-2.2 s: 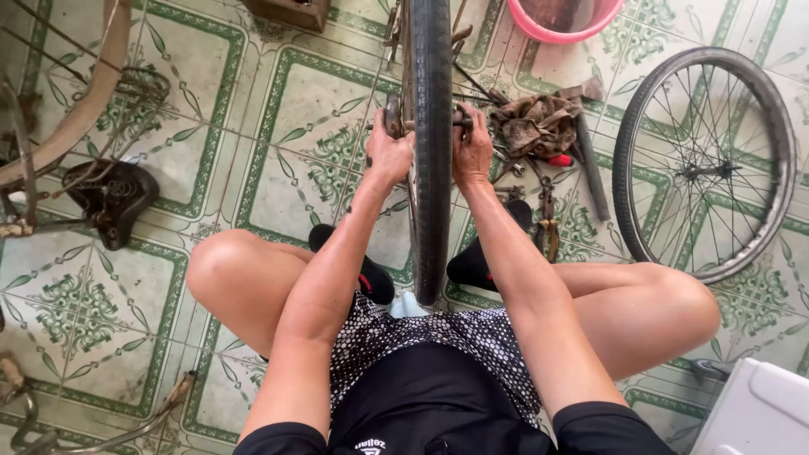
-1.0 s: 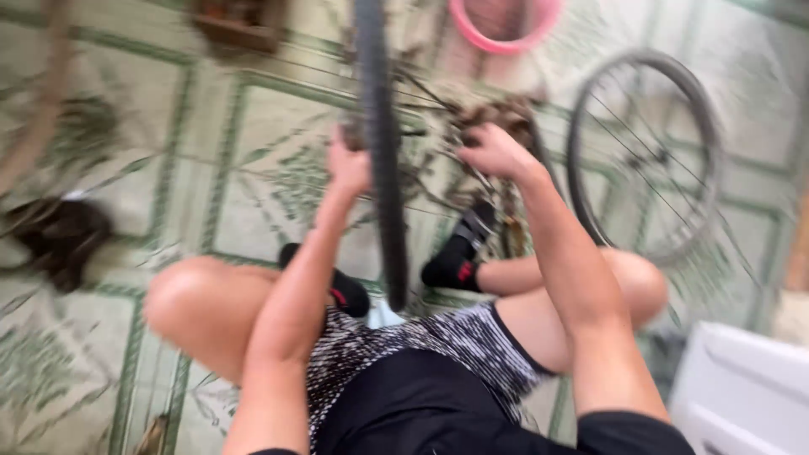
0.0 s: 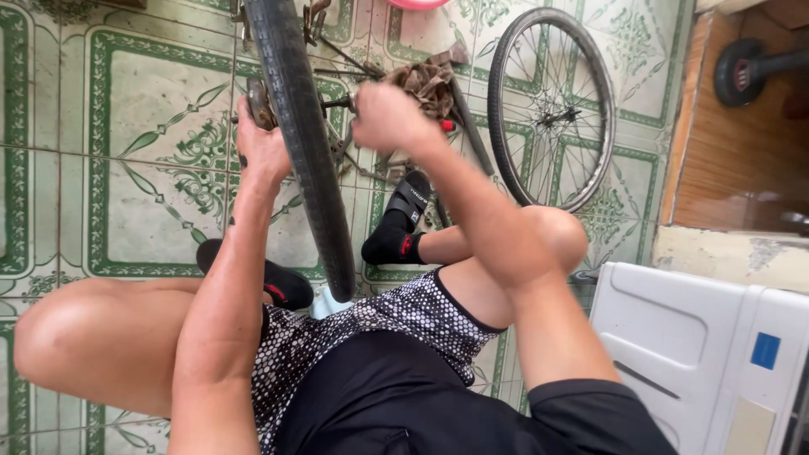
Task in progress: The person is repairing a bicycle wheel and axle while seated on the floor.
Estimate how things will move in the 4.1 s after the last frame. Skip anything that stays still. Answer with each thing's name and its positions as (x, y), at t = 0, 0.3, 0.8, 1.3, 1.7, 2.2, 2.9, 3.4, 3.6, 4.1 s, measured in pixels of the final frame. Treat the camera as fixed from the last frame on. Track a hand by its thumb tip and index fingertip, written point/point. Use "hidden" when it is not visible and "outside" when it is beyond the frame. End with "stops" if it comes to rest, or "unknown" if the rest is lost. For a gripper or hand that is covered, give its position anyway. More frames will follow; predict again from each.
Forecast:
bicycle wheel with thick black tire and sprocket: (293, 106) (277, 111) (268, 113) (269, 117) (282, 118) (292, 116) (283, 114) (265, 109) (265, 107) (278, 115)
small metal wrench: (354, 104) (349, 115) (344, 109) (340, 102) (377, 108) (364, 110) (355, 129) (348, 131) (351, 121) (342, 116)
left hand: (306, 112)/(270, 100) (259, 105)/(262, 93) (271, 115)/(278, 128) (278, 124)/(262, 128) (264, 110)/(267, 98) (306, 122)/(272, 115) (293, 119)/(262, 103) (236, 109)/(255, 115) (268, 119)/(265, 126) (253, 108)/(259, 99)
right hand: (368, 125)/(374, 121) (350, 127)/(354, 120) (337, 103)/(347, 89) (335, 97)/(335, 82) (372, 118)/(377, 116) (378, 118)/(391, 124) (351, 140)/(358, 131) (341, 132)/(348, 126) (345, 120)/(353, 110) (332, 111)/(334, 96)

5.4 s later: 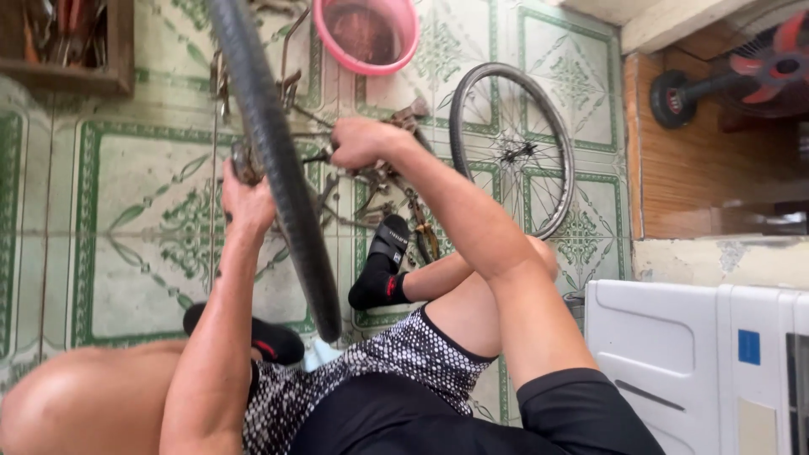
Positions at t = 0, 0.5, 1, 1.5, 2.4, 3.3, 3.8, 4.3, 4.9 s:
bicycle wheel with thick black tire and sprocket: (278, 163) (238, 161) (236, 162) (241, 169) (252, 171) (263, 167) (268, 168) stops
small metal wrench: (331, 152) (322, 167) (321, 165) (324, 163) (345, 163) (331, 158) (333, 172) stops
left hand: (276, 169)/(246, 155) (246, 175)/(239, 174) (259, 180)/(248, 179) (258, 182)/(248, 182) (236, 166)/(249, 161) (238, 162)/(252, 162) (269, 179)/(254, 164) (285, 183)/(256, 164) (280, 178)/(248, 160)
right hand: (345, 159)/(351, 158) (324, 179)/(329, 174) (317, 167)/(321, 164) (318, 158)/(319, 145) (341, 171)/(346, 180) (339, 170)/(348, 168) (329, 179)/(338, 178) (325, 164)/(323, 158) (321, 173)/(327, 176)

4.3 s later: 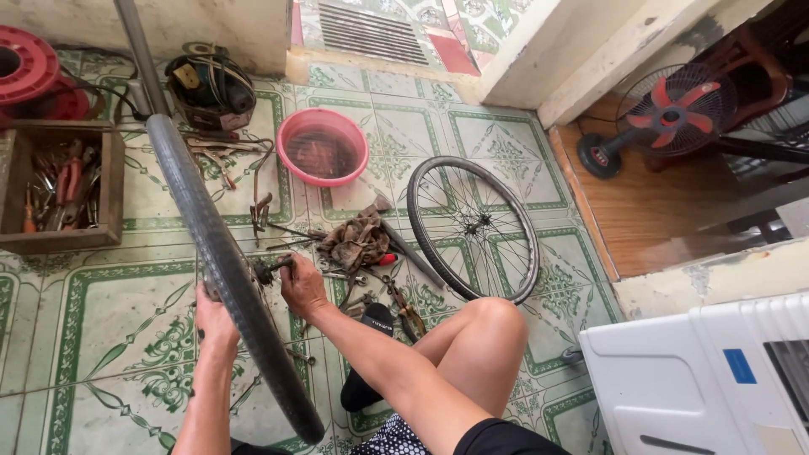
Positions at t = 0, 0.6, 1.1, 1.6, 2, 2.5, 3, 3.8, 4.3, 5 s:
bicycle wheel with thick black tire and sprocket: (235, 279) (234, 277) (236, 277) (243, 269) (245, 273) (244, 268) (236, 274) (251, 268) (253, 270) (246, 273)
small metal wrench: (289, 268) (291, 270) (309, 263) (291, 249) (296, 261) (289, 260) (292, 263) (291, 249) (294, 253) (299, 252)
left hand: (247, 291)/(219, 278) (243, 288)/(212, 276) (228, 288)/(201, 280) (233, 287)/(205, 278) (238, 287)/(215, 279) (240, 283)/(213, 272) (247, 276)/(219, 276) (237, 283)/(214, 274) stops
right hand: (283, 266)/(281, 261) (284, 274)/(291, 276) (309, 273)/(313, 266) (295, 258)/(308, 249) (299, 279)/(313, 275) (283, 268)/(285, 265) (284, 266)/(286, 265) (297, 258)/(308, 252) (298, 266)/(309, 261) (306, 260)/(318, 259)

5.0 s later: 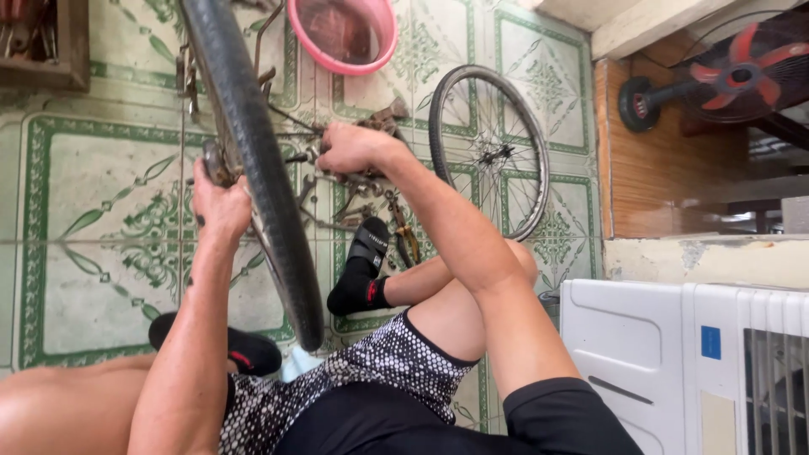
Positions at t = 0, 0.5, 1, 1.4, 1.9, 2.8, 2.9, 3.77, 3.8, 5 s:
bicycle wheel with thick black tire and sprocket: (253, 162) (252, 165) (232, 167) (231, 167) (223, 172) (239, 181) (242, 177) (276, 173) stops
small metal wrench: (317, 152) (309, 159) (313, 152) (303, 157) (307, 173) (330, 183) (327, 171) (361, 132) (359, 129) (333, 190)
left hand: (248, 173)/(216, 154) (244, 179)/(205, 156) (242, 170)/(216, 156) (237, 168)/(216, 157) (203, 167)/(218, 171) (227, 173)/(216, 173) (251, 181)/(219, 176) (261, 189)/(233, 170) stops
right hand: (325, 162)/(336, 164) (314, 164)/(320, 166) (325, 163)/(333, 167) (317, 161)/(323, 170) (304, 180)/(311, 179) (325, 185)/(336, 180) (327, 183)/(337, 174) (326, 163)/(331, 163) (325, 163)/(329, 164) (330, 197)/(333, 198)

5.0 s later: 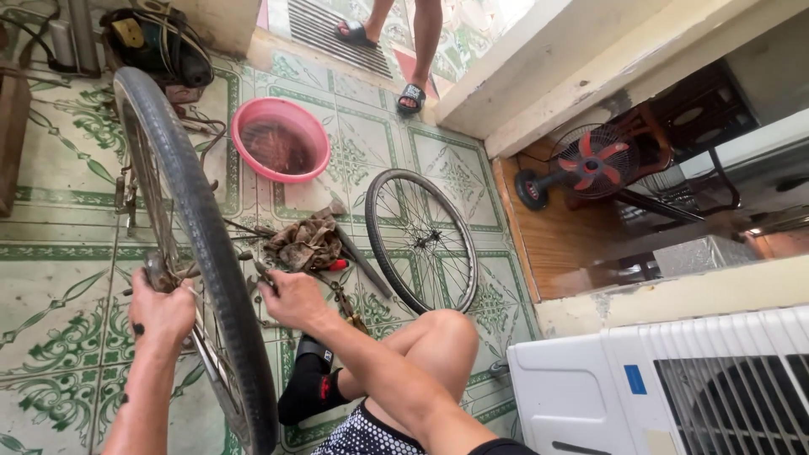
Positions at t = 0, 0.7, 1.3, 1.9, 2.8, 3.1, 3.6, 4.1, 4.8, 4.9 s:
bicycle wheel with thick black tire and sprocket: (200, 265) (197, 265) (195, 266) (185, 269) (143, 282) (158, 286) (143, 285) (145, 295) (98, 306) (108, 301)
small metal wrench: (265, 276) (285, 252) (281, 249) (265, 245) (256, 234) (260, 254) (253, 274) (248, 277) (228, 275) (231, 275)
left hand: (190, 282)/(157, 274) (191, 285)/(159, 274) (191, 286)/(159, 277) (173, 285)/(138, 276) (121, 291)/(141, 289) (135, 289)/(154, 283) (136, 295)/(153, 304) (158, 302)/(155, 320) (150, 305)/(141, 313) (143, 303)/(132, 310)
right hand: (262, 283)/(266, 283) (285, 264)/(297, 259) (285, 262)/(299, 262) (272, 249)/(281, 246) (247, 251)/(257, 252) (275, 262)/(278, 257) (254, 284)/(256, 279) (248, 288)/(251, 285) (219, 271)/(216, 251) (216, 271)/(214, 252)

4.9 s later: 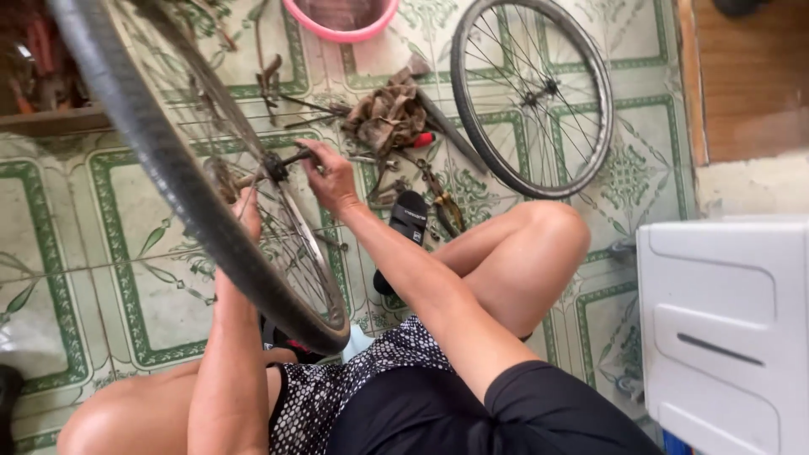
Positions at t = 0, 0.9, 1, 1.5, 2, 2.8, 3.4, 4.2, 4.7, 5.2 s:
bicycle wheel with thick black tire and sprocket: (230, 181) (257, 167) (263, 166) (281, 163) (249, 169) (241, 176) (261, 169) (268, 165) (270, 166) (254, 172)
small metal wrench: (315, 159) (319, 138) (319, 139) (327, 147) (322, 163) (326, 171) (320, 146) (320, 161) stops
left hand: (256, 183)/(251, 188) (262, 173)/(235, 169) (266, 172)/(241, 167) (269, 181)/(239, 166) (236, 169)/(234, 161) (231, 177)/(232, 175) (258, 176)/(227, 167) (259, 182)/(233, 166) (262, 183)/(235, 169) (257, 178)/(234, 166)
right hand: (301, 155)/(295, 136) (328, 150)/(343, 142) (329, 150)/(345, 142) (329, 164)/(346, 156) (318, 168)/(325, 168) (318, 177)/(325, 178) (329, 160)/(342, 157) (319, 177)/(327, 168) (306, 166)/(313, 161) (311, 158)/(315, 151)

